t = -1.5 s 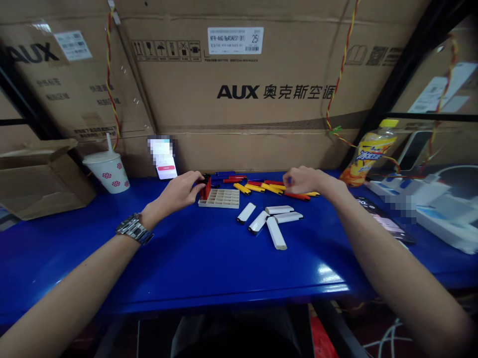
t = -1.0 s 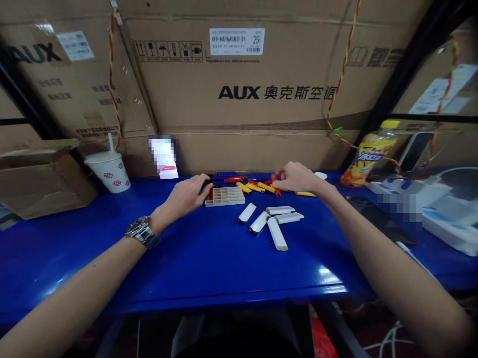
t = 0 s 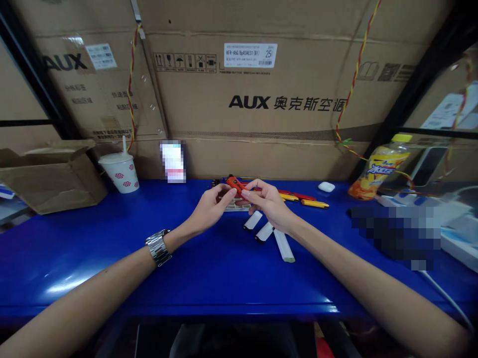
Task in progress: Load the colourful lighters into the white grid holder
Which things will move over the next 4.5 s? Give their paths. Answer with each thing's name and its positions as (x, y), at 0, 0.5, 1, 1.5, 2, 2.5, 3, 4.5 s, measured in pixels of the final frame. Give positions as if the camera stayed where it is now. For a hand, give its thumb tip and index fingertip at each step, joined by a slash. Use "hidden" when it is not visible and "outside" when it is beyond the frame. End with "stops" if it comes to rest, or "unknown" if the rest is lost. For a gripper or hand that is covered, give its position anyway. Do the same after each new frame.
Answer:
red lighter: (236, 186) (217, 187) (216, 195) (214, 189) (217, 190) (220, 198) (236, 214) hidden
left hand: (237, 189)/(237, 192) (221, 184)/(220, 185) (222, 177)/(215, 202) (233, 189)/(216, 198) (221, 178)/(222, 176) (219, 186)/(217, 172) (240, 222)/(241, 208) (229, 201)/(233, 193)
right hand: (240, 194)/(246, 192) (249, 197)/(248, 200) (253, 200)/(250, 204) (253, 201)/(250, 205) (252, 203)/(250, 207) (252, 205)/(251, 209) (252, 205)/(251, 209) (271, 216)/(262, 215)

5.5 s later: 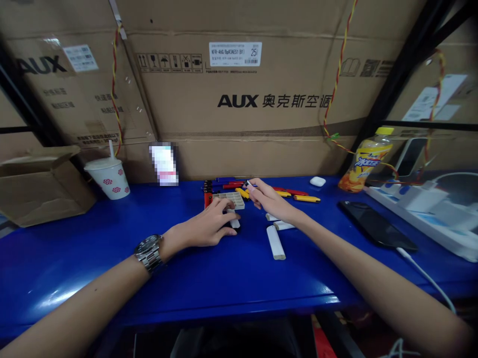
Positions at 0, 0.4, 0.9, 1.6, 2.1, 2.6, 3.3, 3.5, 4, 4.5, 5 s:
white lighter: (234, 220) (229, 207) (221, 206) (204, 191) (200, 187) (203, 189) (221, 183) (217, 187) (212, 191) stops
white lighter: (250, 186) (257, 187) (269, 189) (253, 183) (218, 187) (216, 186) (209, 187) (209, 187) (209, 187) hidden hidden
white lighter: (276, 242) (276, 242) (276, 242) (276, 242) (276, 242) (276, 242) (276, 242) (276, 242) (276, 242) (276, 242) (265, 240)
left hand: (237, 231)/(242, 221) (232, 200)/(231, 212) (234, 207)/(221, 214) (222, 188)/(207, 197) (212, 184)/(201, 194) (213, 188)/(205, 193) (206, 183)/(205, 184) (214, 191)/(213, 198) (243, 238)/(261, 231) (243, 247)/(271, 243) (265, 249)/(271, 245)
right hand: (248, 186)/(249, 192) (258, 176)/(254, 192) (269, 176)/(271, 191) (248, 181)/(250, 187) (214, 182)/(217, 187) (212, 183)/(219, 192) (226, 172)/(225, 175) (218, 179)/(220, 180) (220, 186)/(212, 172) (216, 188)/(211, 179) (297, 229)/(285, 226)

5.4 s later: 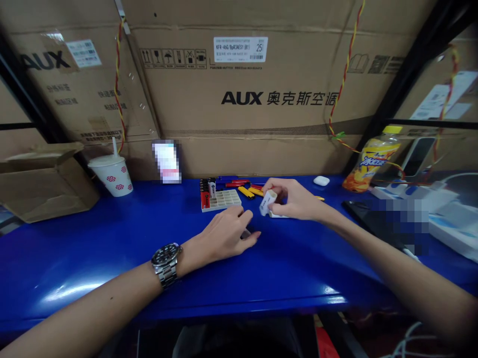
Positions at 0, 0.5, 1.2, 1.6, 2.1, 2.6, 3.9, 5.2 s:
white lighter: (245, 233) (242, 220) (234, 200) (231, 209) (228, 204) (240, 223) (213, 192) (212, 193)
white lighter: (267, 202) (254, 186) (270, 191) (270, 192) (266, 194) (219, 187) hidden hidden
white lighter: (276, 215) (276, 215) (276, 215) (276, 215) (276, 215) (276, 215) (276, 215) (243, 200)
left hand: (258, 232)/(249, 228) (247, 224)/(245, 214) (237, 192)/(231, 207) (243, 211)/(231, 218) (239, 210)/(230, 212) (245, 228)/(239, 230) (250, 224)/(244, 233) (236, 209)/(234, 199)
right hand: (270, 208)/(268, 200) (251, 192)/(252, 183) (268, 173)/(269, 197) (270, 179)/(270, 197) (267, 174)/(260, 195) (221, 182)/(220, 182) (217, 187)/(221, 187) (237, 200)/(241, 201)

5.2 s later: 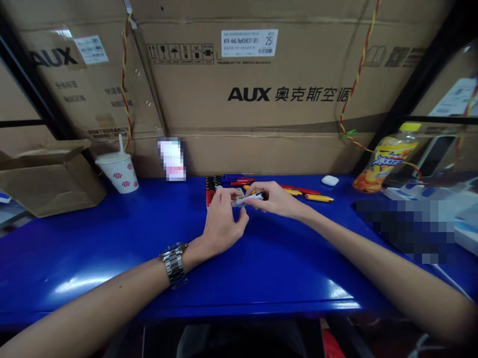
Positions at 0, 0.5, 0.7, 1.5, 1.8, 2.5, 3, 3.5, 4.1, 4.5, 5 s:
white lighter: (250, 199) (242, 199) (238, 198) (236, 207) (243, 212) (222, 197) stops
yellow lighter: (251, 190) (251, 190) (251, 190) (251, 190) (251, 190) (251, 190) (251, 190) (251, 190) (253, 194) (253, 191) (244, 200)
left hand: (242, 208)/(240, 197) (247, 198)/(248, 205) (244, 196)/(241, 209) (248, 212)/(234, 220) (249, 220)/(247, 214) (259, 232)/(245, 243) (260, 233)/(245, 244) (260, 233)/(247, 243) (259, 233)/(247, 242) (250, 209)/(251, 196) (239, 207)/(244, 204)
right hand: (244, 199)/(247, 200) (245, 210)/(247, 203) (253, 199)/(255, 191) (249, 208)/(247, 204) (242, 206)/(244, 205) (223, 190)/(223, 189) (237, 181)/(235, 179) (254, 197)/(255, 187) (263, 197)/(261, 193) (257, 197)/(252, 198) (261, 207)/(254, 204)

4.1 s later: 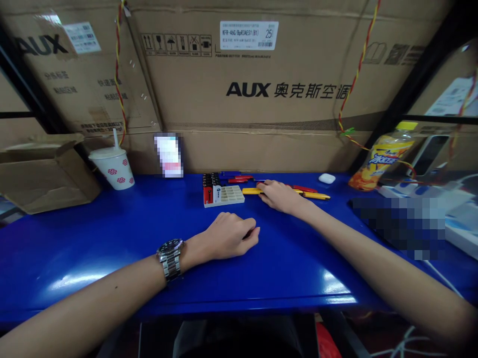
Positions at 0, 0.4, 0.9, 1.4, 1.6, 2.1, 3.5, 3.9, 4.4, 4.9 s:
yellow lighter: (252, 191) (251, 188) (242, 197) (240, 195) (240, 197) (238, 203) (238, 206) (243, 213) (243, 212) (233, 201)
yellow lighter: hidden hidden (261, 200) (259, 199) (262, 203) (260, 186) (260, 182) (226, 177) (223, 180) (222, 180)
left hand: (257, 230)/(244, 240) (248, 207)/(249, 194) (237, 205)/(242, 202) (242, 197)/(241, 201) (244, 197)/(239, 204) (249, 200)/(232, 213) (250, 210)/(236, 210) (254, 216)/(240, 216) (253, 214)/(240, 214) (242, 204)/(234, 197)
right hand: (261, 194)/(259, 190) (256, 194)/(250, 196) (259, 205)/(252, 201) (257, 202)/(263, 195) (264, 209)/(261, 206) (256, 189)/(259, 194) (259, 169)/(250, 180) (227, 172)/(230, 174) (221, 176)/(223, 179) (239, 198)/(241, 198)

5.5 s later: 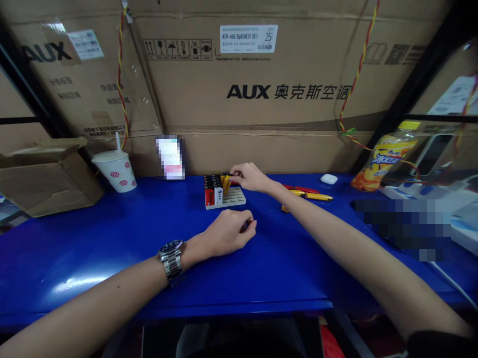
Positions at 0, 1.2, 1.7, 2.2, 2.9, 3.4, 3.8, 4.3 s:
yellow lighter: (319, 197) (313, 196) (305, 201) (266, 219) (258, 219) (250, 206) (242, 200) (236, 202)
yellow lighter: (297, 193) (297, 193) (285, 194) (262, 204) (265, 207) (259, 179) (264, 182) (269, 189)
yellow lighter: (285, 208) (285, 208) (290, 210) (290, 214) (290, 220) stops
left hand: (255, 223)/(251, 230) (256, 227)/(253, 231) (257, 228)/(254, 232) (261, 228)/(257, 212) (257, 226)/(255, 212) (245, 211)/(245, 217) (240, 211)/(244, 203) (248, 197)/(232, 212)
right hand: (230, 177)/(232, 179) (300, 203)/(292, 189) (294, 215)/(286, 194) (269, 227)/(259, 218) (274, 206)/(262, 207) (260, 186)/(254, 181) (257, 181)/(262, 191) (265, 172)/(268, 193)

